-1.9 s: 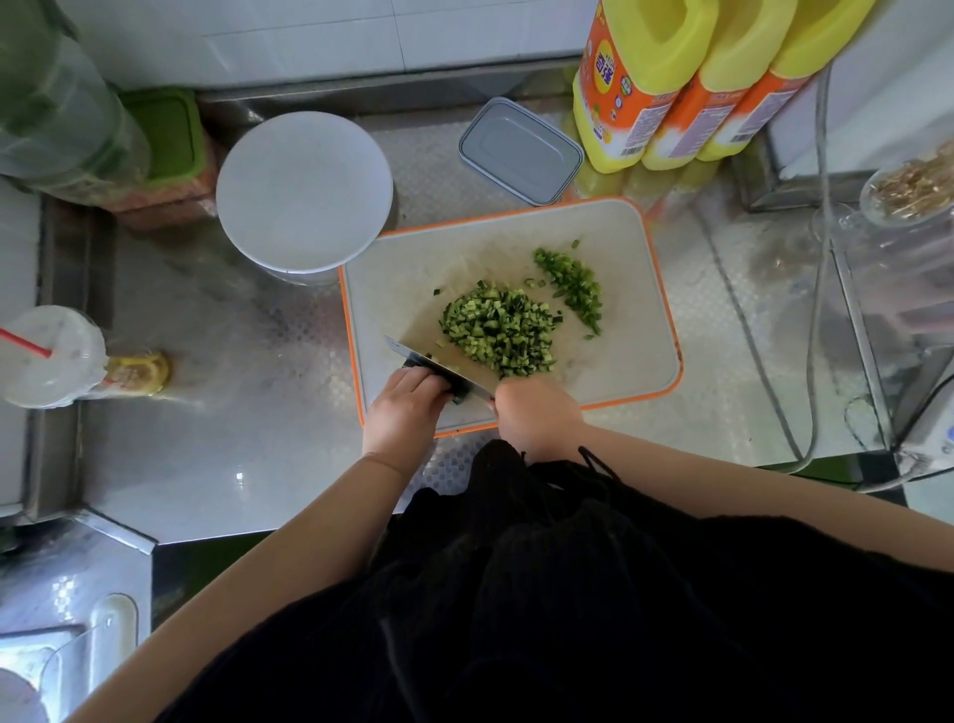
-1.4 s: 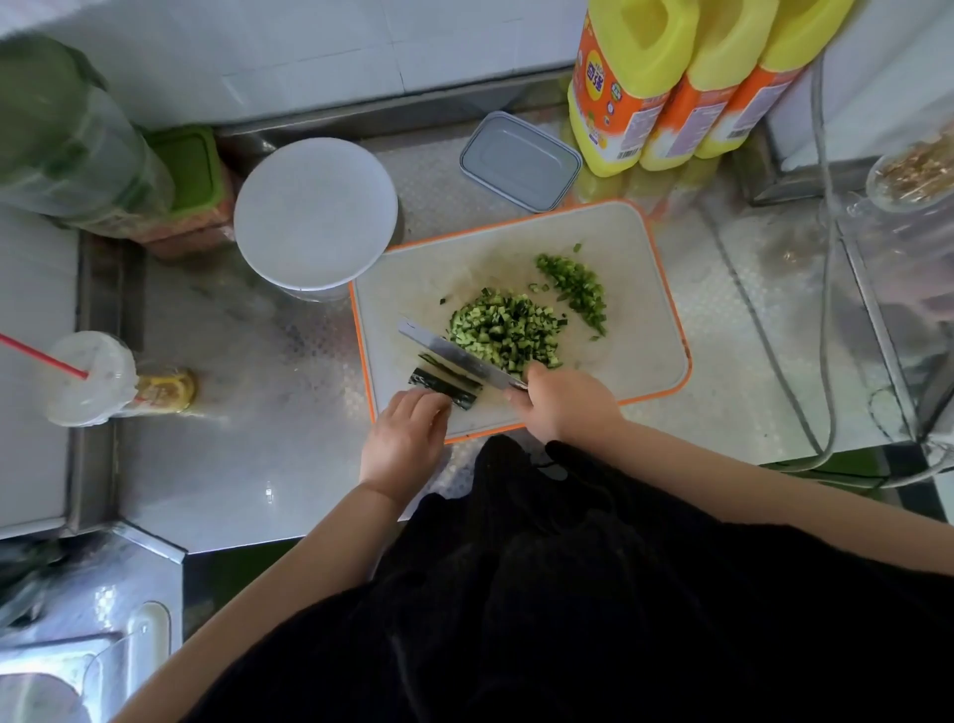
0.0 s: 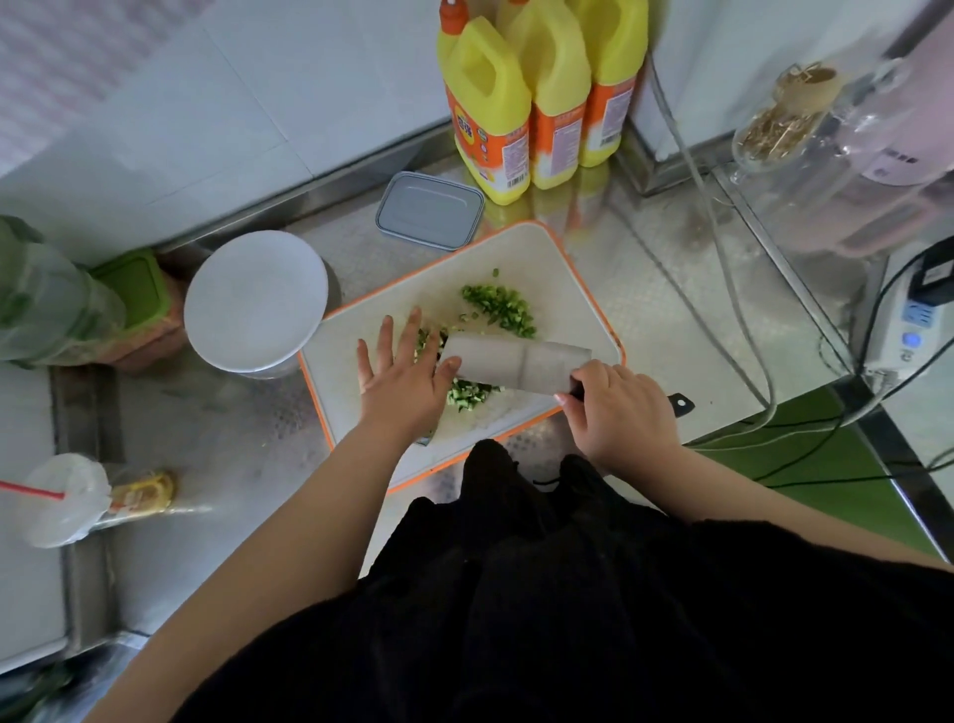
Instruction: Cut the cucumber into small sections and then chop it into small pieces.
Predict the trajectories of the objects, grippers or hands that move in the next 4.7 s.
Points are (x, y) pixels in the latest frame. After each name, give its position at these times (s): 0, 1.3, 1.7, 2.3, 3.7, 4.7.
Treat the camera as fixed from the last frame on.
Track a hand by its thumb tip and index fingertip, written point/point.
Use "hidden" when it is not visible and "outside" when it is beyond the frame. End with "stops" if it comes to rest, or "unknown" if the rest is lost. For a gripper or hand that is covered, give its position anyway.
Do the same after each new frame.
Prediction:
steel cleaver with black handle: (537, 368) (401, 422) (397, 422) (391, 422) (419, 404) (413, 392)
bunch of cucumber strips: (426, 434) (417, 426) (415, 426) (411, 427) (386, 424) (391, 419)
left hand: (450, 357)/(436, 329) (401, 440)/(404, 440) (400, 438)/(404, 439) (395, 440)/(399, 441) (325, 418)/(316, 408) (403, 422)/(383, 424)
right hand: (565, 396)/(588, 387) (443, 430)/(460, 437) (443, 434)/(457, 438) (435, 431)/(452, 440) (453, 415)/(469, 418) (455, 404)/(475, 410)

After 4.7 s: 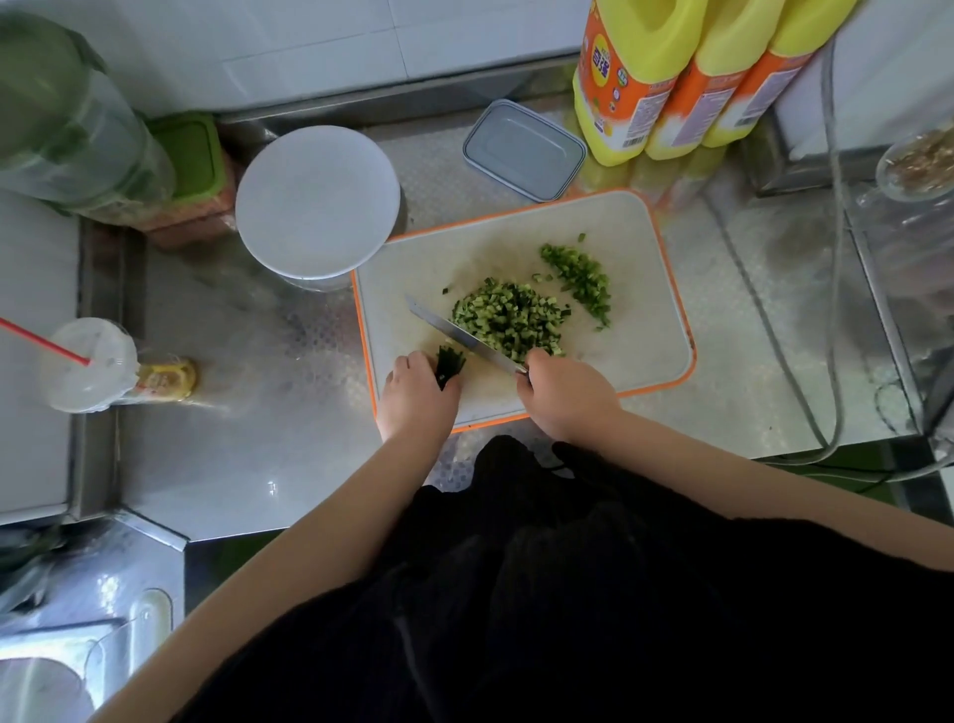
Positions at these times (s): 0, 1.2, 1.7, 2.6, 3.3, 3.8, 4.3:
steel cleaver with black handle: (477, 344) (471, 368) (468, 369) (462, 374) (460, 378) (471, 358) (469, 364)
bunch of cucumber strips: (446, 367) (450, 360) (445, 365) (444, 371) (440, 378) (443, 384) (444, 391)
left hand: (452, 372)/(430, 368) (450, 383)/(448, 378) (448, 383)/(450, 381) (449, 390)/(450, 387) (443, 398)/(446, 396) (443, 397)/(445, 400) (442, 401)/(446, 403)
right hand: (519, 368)/(538, 379) (535, 396)/(533, 396) (517, 390)/(529, 395) (525, 398)/(526, 399) (517, 401)/(521, 403) (509, 385)/(525, 396) (506, 393)/(522, 398)

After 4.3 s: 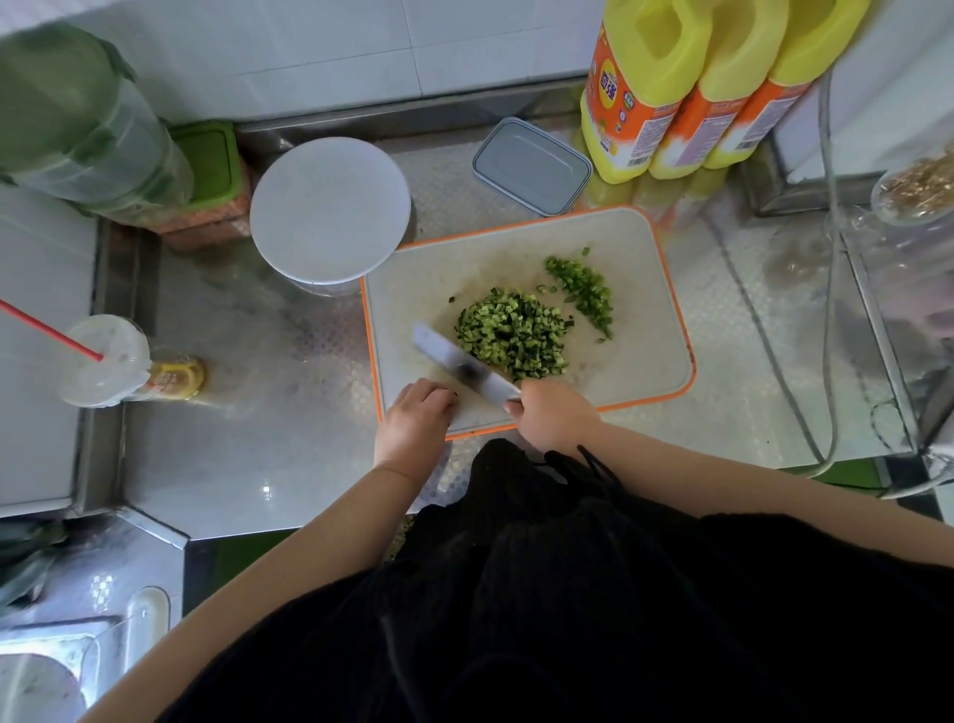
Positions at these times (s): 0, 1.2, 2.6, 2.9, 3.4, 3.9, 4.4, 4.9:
steel cleaver with black handle: (474, 371) (453, 397) (450, 398) (455, 384) (449, 403) (451, 391) (456, 382) (520, 327)
bunch of cucumber strips: (449, 397) (442, 402) (442, 409) (442, 411) (441, 414) (442, 411) (444, 407) hidden
left hand: (446, 407)/(449, 409) (445, 415)/(447, 420) (429, 444)/(442, 424) (434, 444)/(439, 424) (430, 436)/(437, 422) (430, 434)/(437, 420) (431, 422)/(438, 413) (470, 383)/(484, 342)
right hand: (509, 400)/(524, 406) (510, 417)/(515, 426) (495, 416)/(510, 425) (497, 408)/(513, 417) (498, 421)/(512, 428) (494, 411)/(513, 418) (496, 407)/(516, 419) (537, 372)/(558, 397)

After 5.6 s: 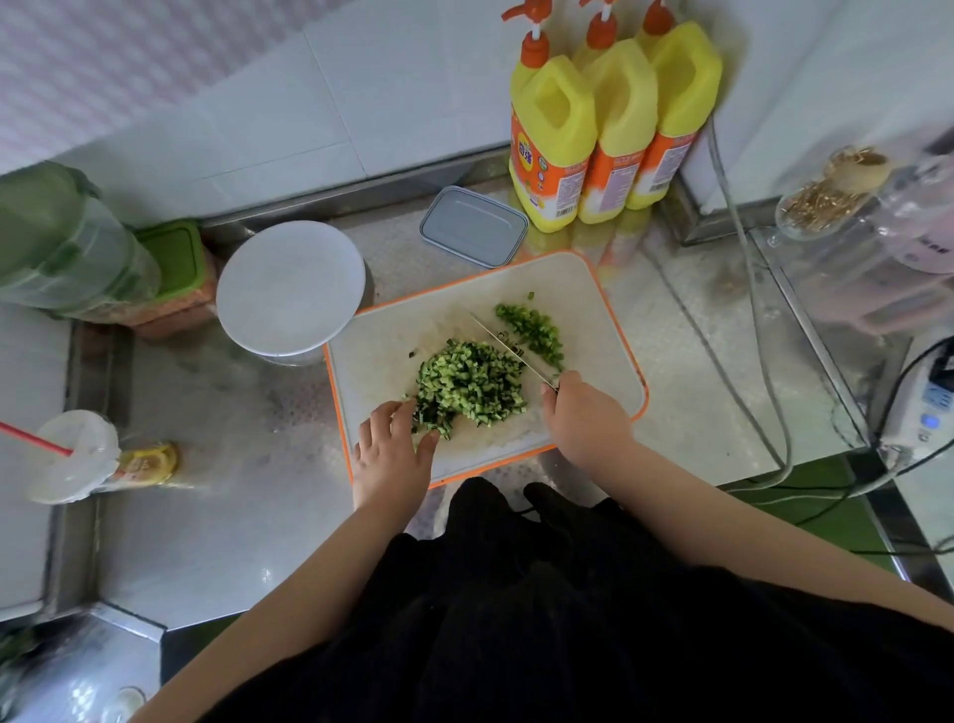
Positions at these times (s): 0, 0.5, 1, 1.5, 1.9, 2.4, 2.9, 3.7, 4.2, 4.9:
steel cleaver with black handle: (517, 355) (517, 362) (506, 392) (526, 398) (592, 358) (599, 346) (567, 369) (535, 340) (581, 329) (577, 345)
small pile of chopped green onion: (534, 331) (534, 331) (534, 331) (534, 331) (534, 331) (534, 331) (534, 331) (540, 330) (552, 326) (570, 320)
left hand: (432, 431)/(410, 403) (432, 432)/(418, 407) (481, 397)/(470, 353) (451, 382)/(442, 353) (478, 356)/(490, 347) (517, 349)/(511, 344) (493, 344)/(490, 348) (492, 347)/(488, 353) (493, 348)/(493, 351) (484, 339)/(475, 333)
right hand: (546, 380)/(567, 389) (545, 387)/(563, 399) (512, 425)/(542, 406) (551, 430)/(576, 413) (612, 393)/(622, 408) (623, 384)/(625, 400) (592, 405)/(603, 411) (567, 369)/(578, 385) (594, 362)/(597, 379) (615, 374)/(629, 384)

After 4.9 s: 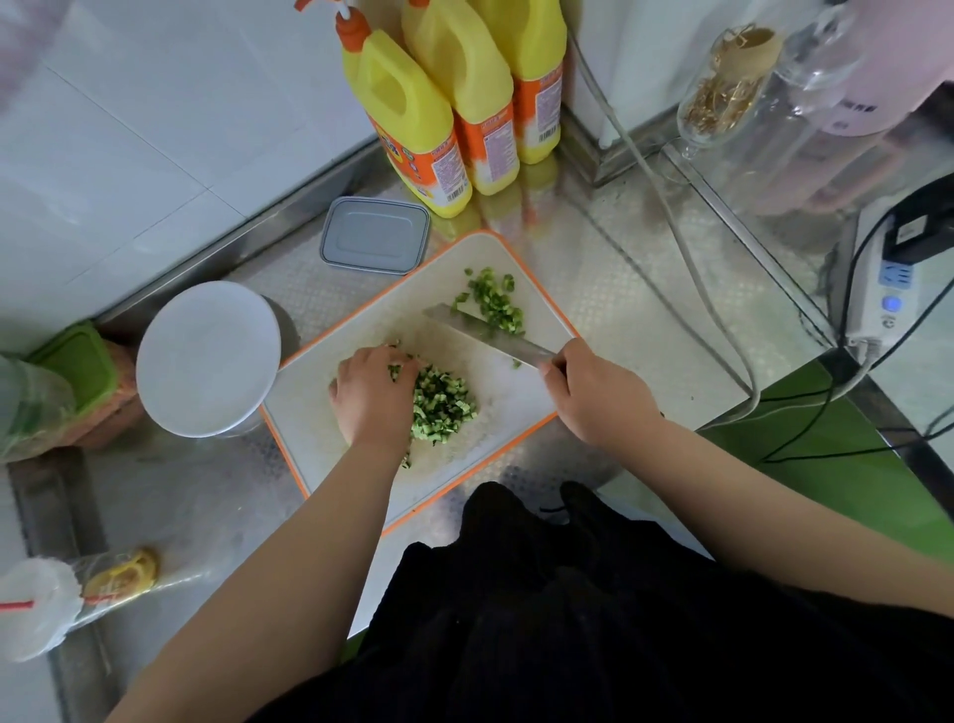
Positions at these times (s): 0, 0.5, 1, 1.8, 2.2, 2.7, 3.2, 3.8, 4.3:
steel cleaver with black handle: (499, 340) (549, 359) (616, 374) (417, 367) (405, 363) (397, 482) (398, 417) (430, 420) (513, 386)
large pile of diced cucumber: (428, 401) (428, 401) (428, 401) (410, 401) (383, 412) (394, 414) (384, 419) stops
left hand: (408, 359)/(401, 353) (487, 352)/(491, 319) (466, 303)/(479, 332) (351, 393)/(354, 369) (313, 410)/(321, 393) (250, 451)/(269, 425) (294, 462)/(269, 405) (289, 418)/(279, 384) (376, 419)/(364, 388)
right hand: (544, 361)/(565, 362) (566, 396)/(595, 384) (614, 374)/(619, 378) (463, 373)/(463, 377) (438, 377)/(464, 393) (438, 459)/(466, 448) (423, 408)/(468, 437) (475, 434)/(485, 394) (566, 417)/(579, 391)

